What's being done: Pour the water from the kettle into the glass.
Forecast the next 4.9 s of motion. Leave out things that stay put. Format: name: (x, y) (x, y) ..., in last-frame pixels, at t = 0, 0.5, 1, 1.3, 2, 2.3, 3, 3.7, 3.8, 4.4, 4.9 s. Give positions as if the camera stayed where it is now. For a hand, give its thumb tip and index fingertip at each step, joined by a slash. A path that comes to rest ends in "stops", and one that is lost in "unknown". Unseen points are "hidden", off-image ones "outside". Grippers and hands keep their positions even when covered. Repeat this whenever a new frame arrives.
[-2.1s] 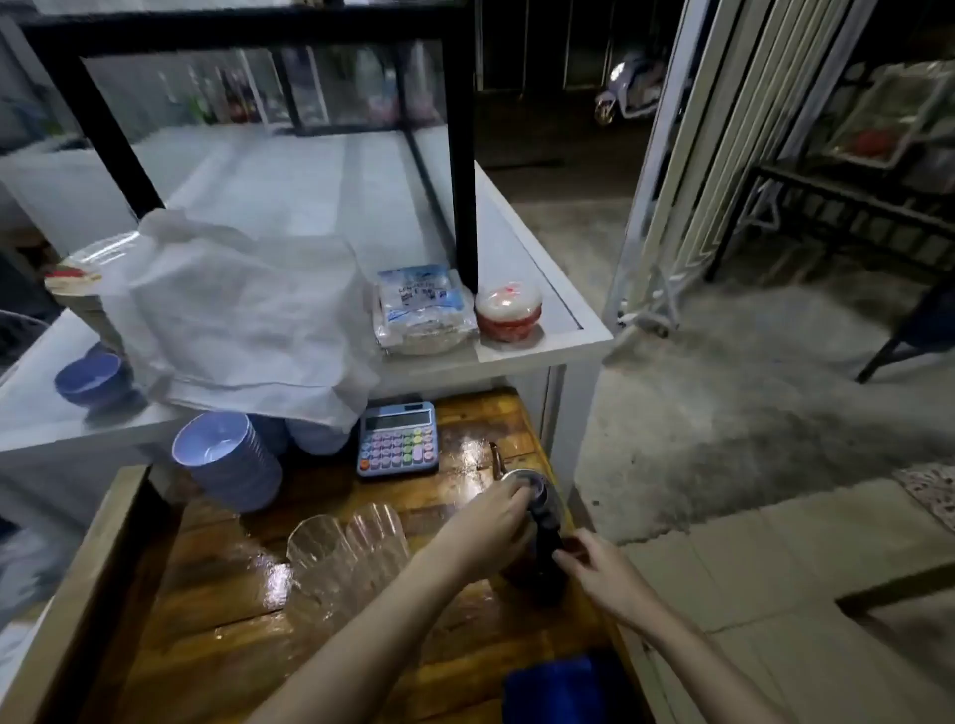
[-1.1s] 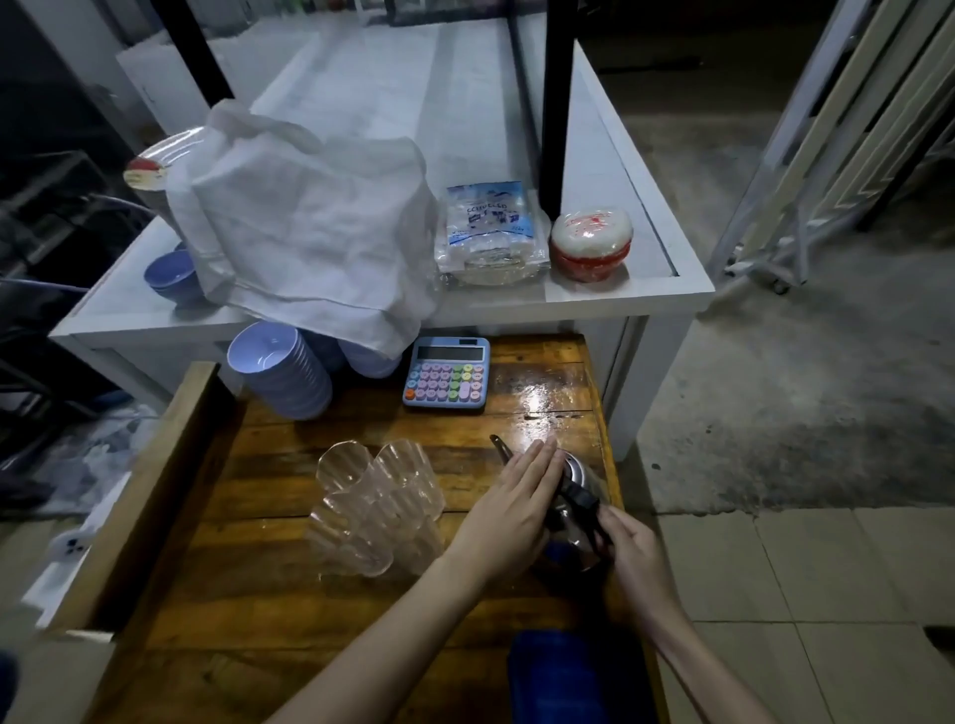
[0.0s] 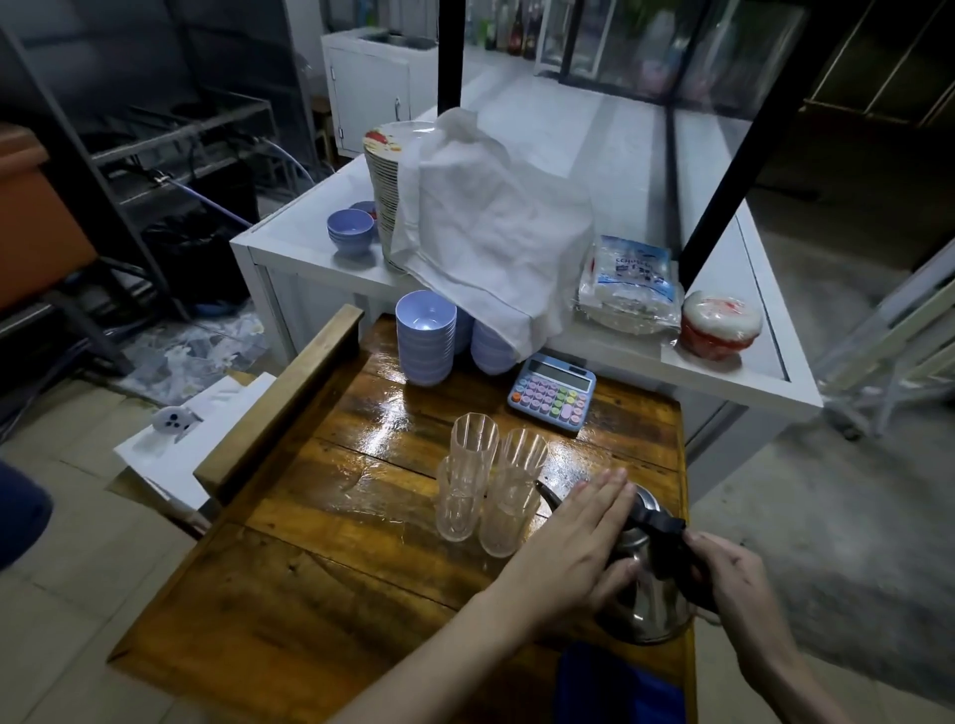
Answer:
stainless steel kettle with black handle: (645, 570) (649, 574) (661, 574) (666, 575) (676, 568) (679, 569) (671, 563) (668, 557) (668, 556) (662, 563) (636, 542)
left hand: (638, 554)/(631, 477) (635, 556)/(627, 475) (640, 555)/(632, 475) (643, 556)/(632, 475) (649, 549)/(635, 468) (651, 548)/(637, 468) (641, 541)/(630, 466) (636, 534)/(628, 459) (638, 535)/(630, 460) (644, 534)/(640, 460) (604, 512)/(594, 441)
right hand: (684, 531)/(658, 556) (682, 523)/(659, 554) (687, 519)/(668, 555) (688, 514)/(681, 564) (696, 505)/(684, 550) (699, 506)/(689, 549) (690, 502)/(679, 547) (678, 491)/(678, 540) (681, 492)/(678, 540) (694, 506)/(675, 548) (656, 468)/(652, 519)

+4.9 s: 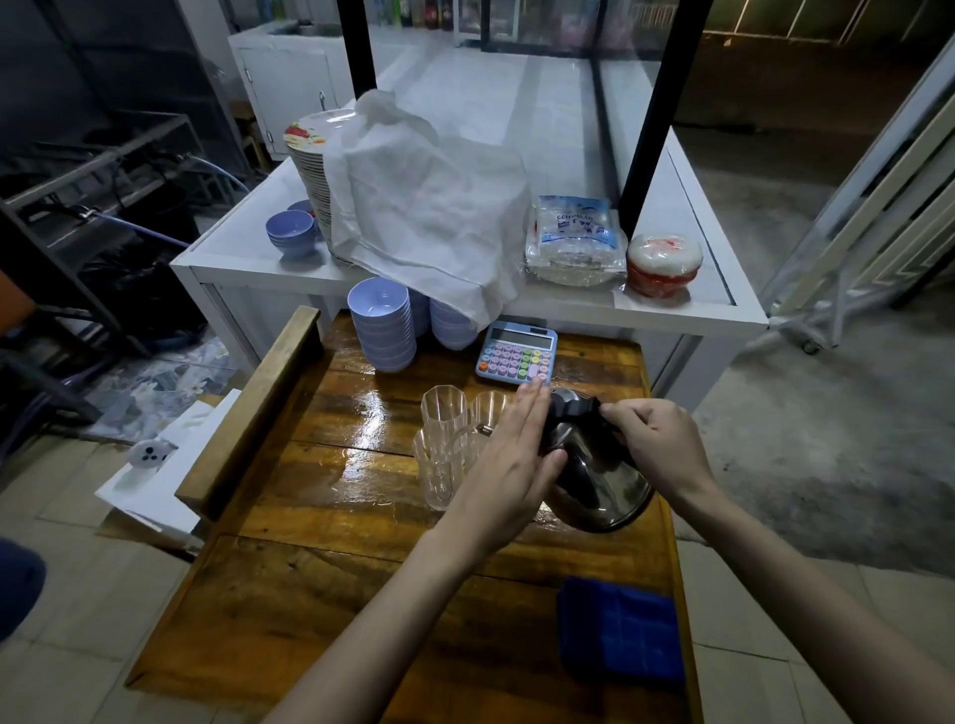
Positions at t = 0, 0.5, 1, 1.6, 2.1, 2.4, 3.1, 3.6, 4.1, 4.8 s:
stainless steel kettle with black handle: (591, 466) (581, 458) (581, 453) (580, 451) (582, 450) (582, 450) (583, 447) (584, 443) (586, 448) (622, 418)
left hand: (562, 446)/(545, 385) (547, 441)/(526, 381) (548, 436)/(525, 377) (541, 437)/(517, 377) (545, 440)/(518, 377) (544, 439)/(517, 377) (542, 438)/(515, 376) (542, 434)/(516, 372) (557, 428)/(537, 367) (590, 396)/(570, 343)
right hand: (604, 399)/(607, 445) (585, 388)/(591, 434) (582, 383)/(589, 428) (574, 380)/(578, 422) (576, 380)/(579, 421) (573, 378)/(577, 416) (570, 374)/(579, 416) (571, 371)/(579, 410) (598, 383)/(593, 422) (626, 352)/(618, 384)

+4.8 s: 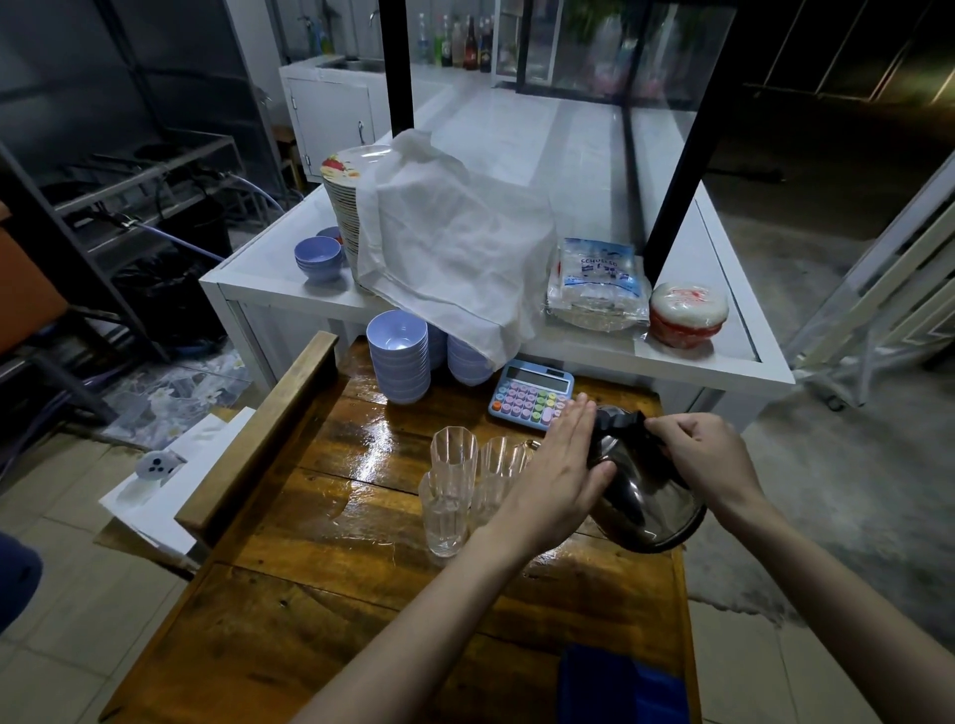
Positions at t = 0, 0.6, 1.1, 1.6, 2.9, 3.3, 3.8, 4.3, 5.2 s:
stainless steel kettle with black handle: (642, 485) (648, 470) (643, 471) (644, 468) (652, 471) (653, 469) (646, 465) (644, 461) (604, 438)
left hand: (608, 458)/(590, 400) (609, 455)/(582, 396) (603, 454)/(577, 397) (603, 453)/(577, 395) (606, 458)/(578, 397) (605, 459)/(577, 397) (600, 454)/(573, 394) (600, 450)/(572, 389) (561, 425)/(537, 367)
right hand: (649, 415)/(639, 447) (638, 400)/(659, 441) (632, 401)/(643, 440) (632, 396)/(636, 431) (635, 399)/(642, 431) (631, 396)/(637, 426) (626, 393)/(632, 420) (626, 391)/(629, 417) (593, 364)/(597, 393)

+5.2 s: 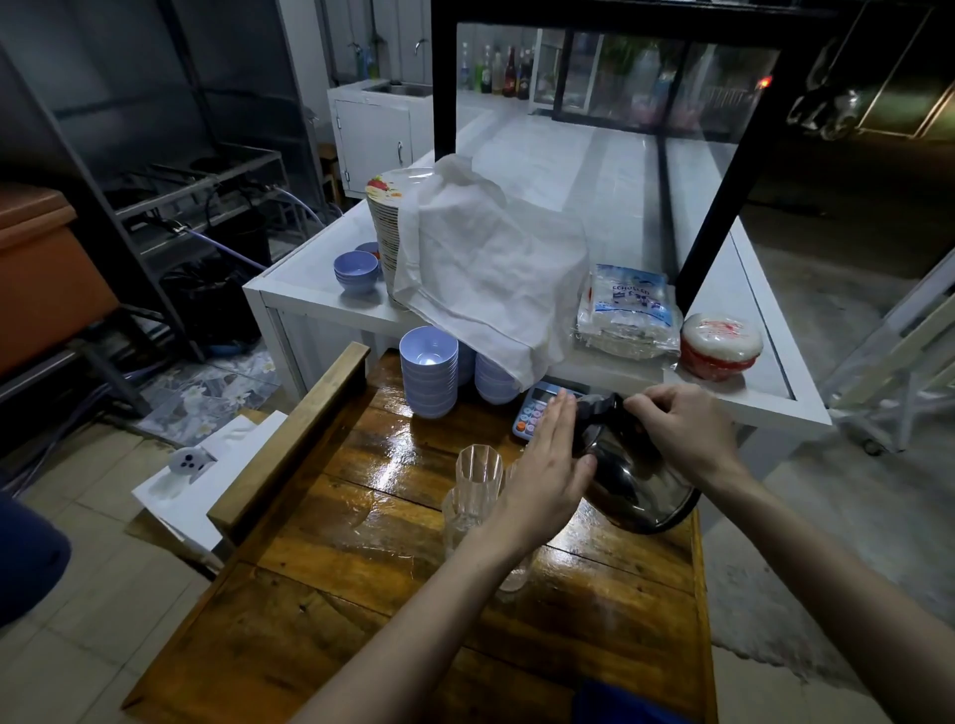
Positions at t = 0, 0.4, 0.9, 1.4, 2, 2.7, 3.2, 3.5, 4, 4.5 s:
stainless steel kettle with black handle: (634, 469) (621, 460) (613, 452) (603, 448) (597, 446) (598, 443) (590, 437) (589, 436) (583, 441) (581, 439)
left hand: (591, 452)/(570, 393) (570, 447)/(549, 391) (559, 441)/(536, 388) (548, 440)/(525, 388) (544, 437)/(519, 386) (547, 439)/(518, 389) (538, 433)/(509, 386) (536, 434)/(507, 387) (533, 439)/(505, 391) (531, 440)/(504, 391)
right hand: (627, 393)/(628, 422) (606, 387)/(612, 413) (591, 380)/(595, 404) (583, 379)/(591, 402) (571, 374)/(577, 395) (568, 375)/(583, 399) (558, 372)/(583, 399) (553, 368)/(566, 390) (548, 374)/(569, 394) (543, 373)/(564, 394)

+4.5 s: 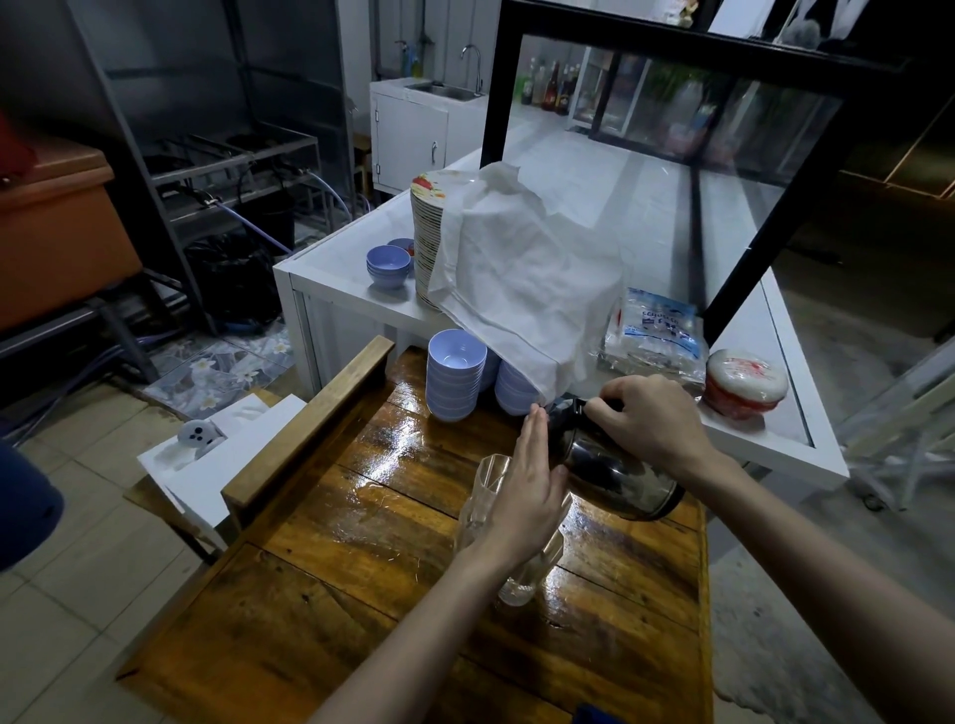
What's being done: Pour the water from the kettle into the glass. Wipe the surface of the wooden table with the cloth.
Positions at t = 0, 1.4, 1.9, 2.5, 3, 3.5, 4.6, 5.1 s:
stainless steel kettle with black handle: (612, 463) (655, 501) (667, 564) (664, 561) (658, 555) stops
folded blue cloth: (594, 715) (594, 715) (594, 715) (594, 715) (594, 715) (594, 715) outside (522, 702)
left hand: (565, 458)/(542, 406) (625, 465)/(635, 411) (671, 548)/(699, 499) (678, 559)/(704, 517) (656, 555)/(678, 508) (549, 557)/(571, 504) (376, 705)/(394, 645) (305, 619)/(309, 565)
right hand: (586, 393)/(603, 416) (688, 445)/(686, 479) (720, 553)/(703, 554) (718, 569)/(692, 568) (736, 580)/(733, 582) (600, 627)/(607, 614) (469, 719)/(539, 695) (478, 691)/(541, 662)

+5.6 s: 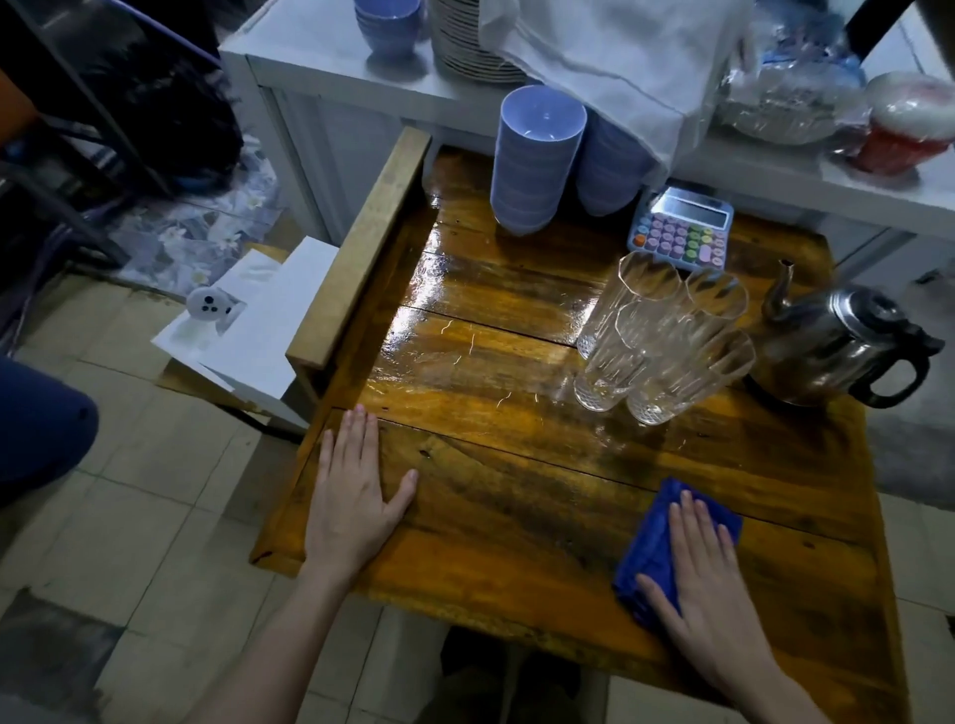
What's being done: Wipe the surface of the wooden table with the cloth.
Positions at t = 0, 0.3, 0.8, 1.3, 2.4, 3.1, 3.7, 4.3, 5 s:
folded blue cloth: (675, 549) (520, 460) (549, 505) (474, 336) (413, 341) (425, 337) (456, 356) (463, 400) (462, 428)
left hand: (413, 467)/(370, 412) (413, 466)/(370, 411) (414, 464)/(370, 411) (414, 463)/(370, 411) (409, 465)/(357, 417) (408, 461)/(353, 416) (405, 457)/(347, 415) (386, 475)/(335, 424) (385, 473)/(335, 423)
right hand: (628, 567)/(666, 506) (485, 478)/(515, 414) (506, 521)/(539, 457) (437, 343)/(471, 298) (371, 368)/(385, 317) (381, 356)/(405, 309) (416, 376)/(437, 315) (430, 421)/(428, 366) (460, 458)/(447, 409)

